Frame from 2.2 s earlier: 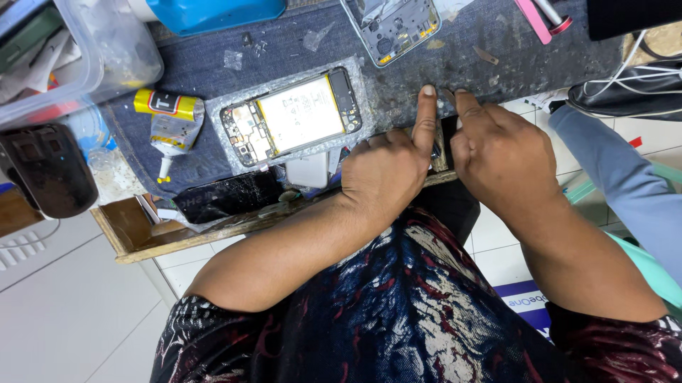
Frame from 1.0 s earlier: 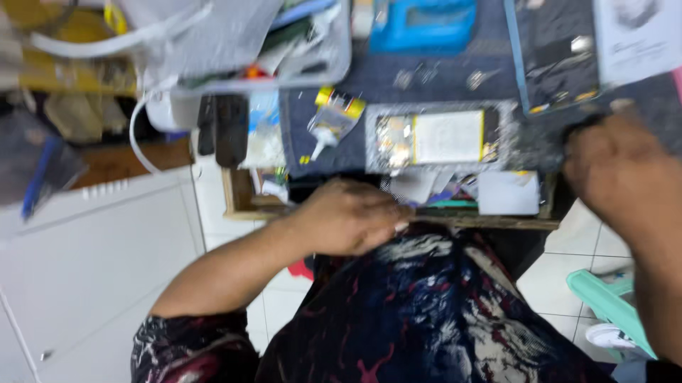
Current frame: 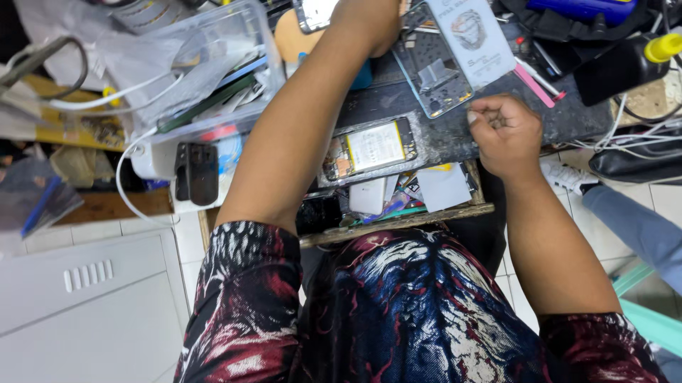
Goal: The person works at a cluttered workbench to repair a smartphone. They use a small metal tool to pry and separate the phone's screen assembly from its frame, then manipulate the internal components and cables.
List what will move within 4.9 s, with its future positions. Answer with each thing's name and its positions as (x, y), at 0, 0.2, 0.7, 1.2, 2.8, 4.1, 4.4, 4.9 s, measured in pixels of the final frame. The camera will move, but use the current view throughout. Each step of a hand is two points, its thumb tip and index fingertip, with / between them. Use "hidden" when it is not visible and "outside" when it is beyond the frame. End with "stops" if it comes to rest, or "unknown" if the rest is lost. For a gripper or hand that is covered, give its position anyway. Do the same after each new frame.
black phone housing with translucent back: (320, 11) (320, 11) (320, 11) (320, 11) outside (378, 54) (353, 53) (334, 88)
light blue phone frame: (430, 60) (430, 60) (433, 58) (449, 66) (456, 35) stops
left hand: (396, 16)/(398, 4) (393, 22)/(393, 11) (392, 21)/(390, 17) (380, 55)/(381, 38) outside (355, 77)/(347, 56) (344, 70)/(339, 54) (330, 97)/(342, 81)
right hand: (473, 112)/(475, 106) (471, 110)/(473, 104) (473, 103)/(475, 97) (509, 99)/(516, 100) (510, 66)/(512, 58) (419, 90)/(433, 88) (397, 111)/(406, 107) (397, 120)/(403, 116)

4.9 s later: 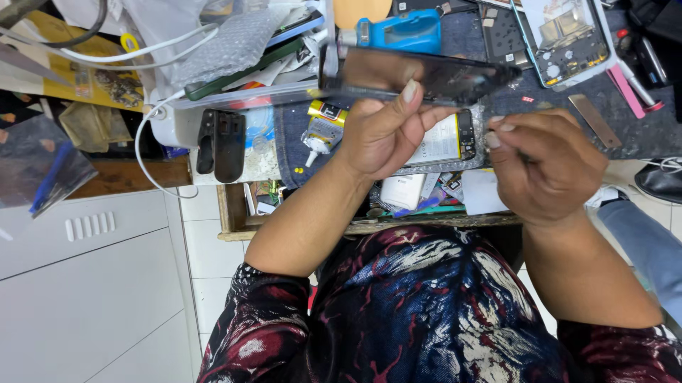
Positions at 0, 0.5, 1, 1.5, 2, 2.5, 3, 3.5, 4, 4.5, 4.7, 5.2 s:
black phone housing with translucent back: (418, 77) (452, 101) (444, 102) (436, 59) (450, 66) (477, 81) (475, 89) (484, 98) (496, 99) (499, 99) (500, 101) (506, 97)
left hand: (409, 87)/(426, 68) (405, 110)/(435, 100) (390, 119)/(413, 101) (411, 70)/(431, 82) (436, 75)/(447, 71) (462, 105)/(477, 75) (460, 112)/(481, 90) (487, 111)/(474, 108) (471, 126)/(492, 107) (476, 118)/(479, 109) (476, 122)/(477, 111) (475, 129)/(485, 113)
right hand: (492, 128)/(506, 126) (499, 127)/(510, 123) (496, 124)/(507, 122) (513, 109)/(518, 102) (511, 106)/(521, 93) (518, 110)/(522, 103) (513, 118)/(518, 109) (492, 140)/(478, 146) (494, 145)/(473, 147) (482, 146)/(475, 150) (480, 149)/(481, 149) (475, 152)/(482, 147)

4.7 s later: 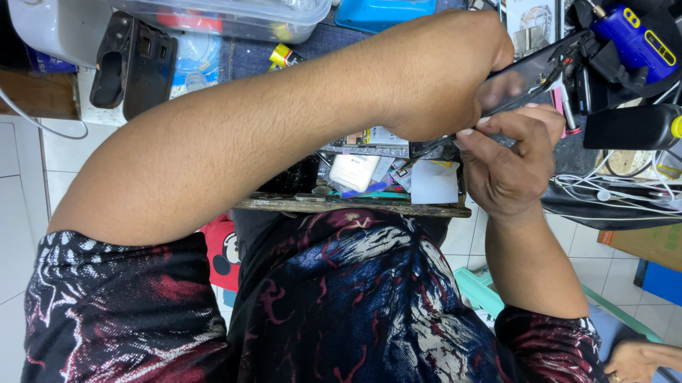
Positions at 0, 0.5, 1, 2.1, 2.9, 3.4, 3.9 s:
black phone housing with translucent back: (503, 91) (509, 89) (512, 84) (506, 85) (505, 88) (504, 89) (517, 66)
left hand: (469, 110)/(472, 98) (466, 117)/(480, 101) (467, 119)/(481, 93) (463, 122)/(515, 62) (483, 103)/(502, 81) (456, 79)/(495, 69) (472, 15)/outside
right hand: (454, 139)/(461, 139) (449, 141)/(461, 137) (445, 139)/(454, 137) (442, 127)/(438, 132) (443, 105)/(441, 112) (531, 103)/(525, 117) (538, 95)/(551, 94)

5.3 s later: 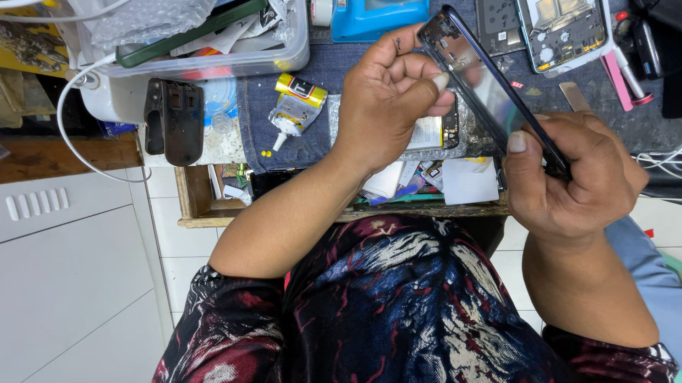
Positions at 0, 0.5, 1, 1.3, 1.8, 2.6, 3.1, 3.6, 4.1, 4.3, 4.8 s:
black phone housing with translucent back: (493, 94) (487, 97) (508, 76) (501, 81) (529, 16) (352, 37) (394, 13) (472, 20) (487, 31) (495, 32) (487, 29)
left hand: (437, 78)/(436, 35) (435, 81)/(428, 23) (437, 80)/(434, 20) (440, 77)/(434, 24) (427, 29)/outside (297, 61)/(285, 44) (342, 61)/(328, 36) (392, 85)/(382, 56) (413, 102)/(411, 77) (419, 105)/(419, 81) (426, 112)/(428, 86)
right hand: (519, 135)/(545, 127) (509, 138)/(535, 130) (542, 112)/(564, 114) (537, 131)/(559, 124) (568, 63)/(571, 46) (433, 77)/(443, 75) (456, 86)/(454, 81) (463, 81)/(451, 85) (458, 76)/(447, 80) (459, 79)/(447, 78) (461, 71)/(449, 69)

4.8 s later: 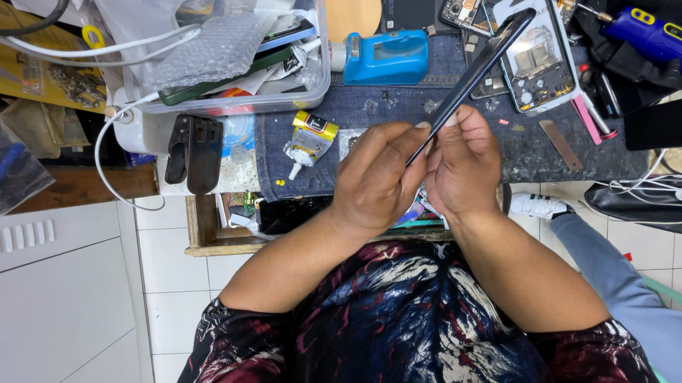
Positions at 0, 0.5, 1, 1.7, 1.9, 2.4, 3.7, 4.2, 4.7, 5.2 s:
black phone housing with translucent back: (469, 83) (470, 89) (457, 83) (454, 97) (455, 107) (444, 114) (439, 131) (418, 134) (395, 149) (394, 156)
left hand: (424, 147)/(426, 126) (428, 148)/(429, 129) (416, 133)/(415, 108) (412, 118)/(410, 95) (413, 122)/(418, 100) (410, 117)/(414, 96) (360, 126)/(361, 99) (329, 167)/(332, 157) (341, 196)/(341, 153) (344, 194)/(341, 157)
right hand: (450, 114)/(440, 112) (450, 115)/(442, 115) (454, 119)/(444, 128) (449, 143)/(451, 140) (447, 145)/(446, 146) (442, 150)/(440, 149) (485, 109)/(456, 126) (449, 162)/(434, 126) (431, 177)/(414, 139) (428, 186)/(411, 147)

